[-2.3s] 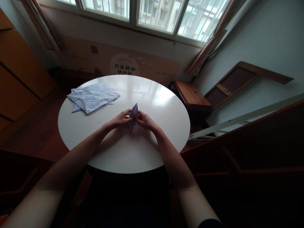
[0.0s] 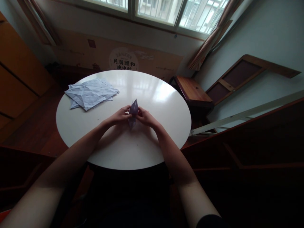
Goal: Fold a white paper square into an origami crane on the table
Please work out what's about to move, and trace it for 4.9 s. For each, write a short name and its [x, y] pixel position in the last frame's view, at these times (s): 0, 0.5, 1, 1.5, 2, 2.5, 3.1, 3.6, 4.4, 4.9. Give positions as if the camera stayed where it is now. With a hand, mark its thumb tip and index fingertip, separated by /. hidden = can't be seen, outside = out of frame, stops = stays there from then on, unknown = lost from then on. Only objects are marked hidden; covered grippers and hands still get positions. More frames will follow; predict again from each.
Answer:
left hand: [135, 116]/[136, 111] [135, 116]/[136, 111] [135, 116]/[136, 111] [135, 116]/[136, 111] [135, 116]/[136, 111] [135, 116]/[136, 112] [135, 116]/[137, 111] [135, 116]/[136, 112] [136, 111]/[133, 109] [135, 110]/[131, 101]
right hand: [134, 116]/[134, 113] [134, 116]/[134, 113] [134, 116]/[134, 113] [134, 116]/[134, 113] [134, 116]/[134, 113] [134, 116]/[134, 113] [134, 116]/[134, 114] [134, 116]/[134, 113] [135, 109]/[137, 109] [136, 109]/[138, 101]

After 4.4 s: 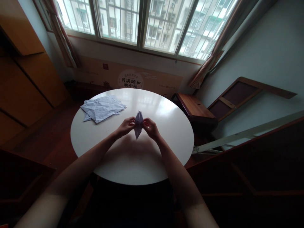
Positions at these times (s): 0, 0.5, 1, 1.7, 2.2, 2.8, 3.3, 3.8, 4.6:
left hand: [141, 126]/[138, 123] [140, 124]/[136, 116] [142, 126]/[138, 123] [138, 120]/[134, 115] [138, 122]/[137, 119] [140, 123]/[140, 123] [140, 123]/[142, 126] [139, 124]/[138, 116] [140, 124]/[138, 116]
right hand: [140, 124]/[142, 123] [141, 123]/[143, 116] [138, 125]/[146, 114] [141, 125]/[138, 123] [140, 127]/[139, 124] [139, 126]/[140, 118] [139, 126]/[139, 115] [143, 122]/[142, 117] [141, 123]/[142, 122]

